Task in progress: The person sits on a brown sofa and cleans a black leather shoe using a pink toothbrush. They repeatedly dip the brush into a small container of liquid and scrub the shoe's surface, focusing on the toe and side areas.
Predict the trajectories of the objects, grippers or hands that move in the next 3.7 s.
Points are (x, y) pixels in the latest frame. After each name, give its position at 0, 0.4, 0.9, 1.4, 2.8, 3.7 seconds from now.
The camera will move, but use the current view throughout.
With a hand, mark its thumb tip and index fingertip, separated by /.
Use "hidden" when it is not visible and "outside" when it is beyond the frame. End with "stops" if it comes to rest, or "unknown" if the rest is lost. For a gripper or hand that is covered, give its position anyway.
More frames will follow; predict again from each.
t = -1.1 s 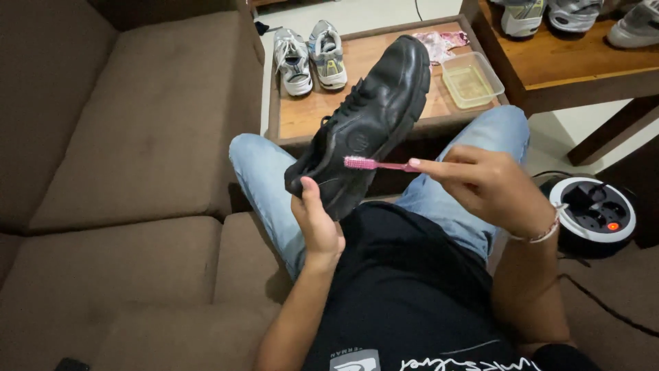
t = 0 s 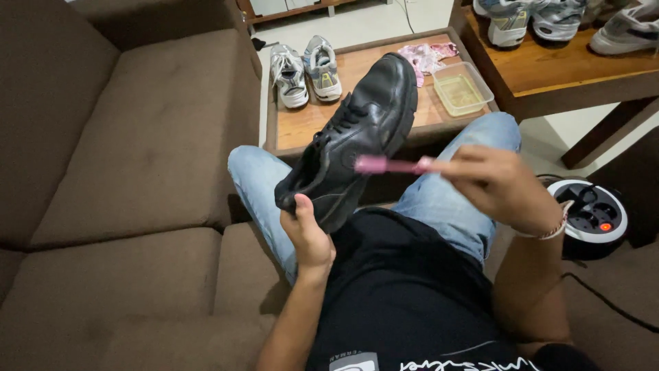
black leather shoe: (352, 142) (344, 136) (345, 138) (344, 142) (335, 138) (318, 153)
pink toothbrush: (396, 166) (361, 148) (397, 145) (416, 147) (384, 161) (409, 108)
left hand: (297, 196)/(307, 174) (286, 185)/(305, 180) (286, 199)/(297, 177) (283, 198)/(299, 173) (277, 178)/(295, 167) (277, 188)/(292, 179)
right hand: (443, 179)/(422, 162) (412, 165)/(383, 151) (443, 160)/(424, 141) (466, 163)/(445, 143) (422, 161)/(400, 155) (414, 128)/(408, 130)

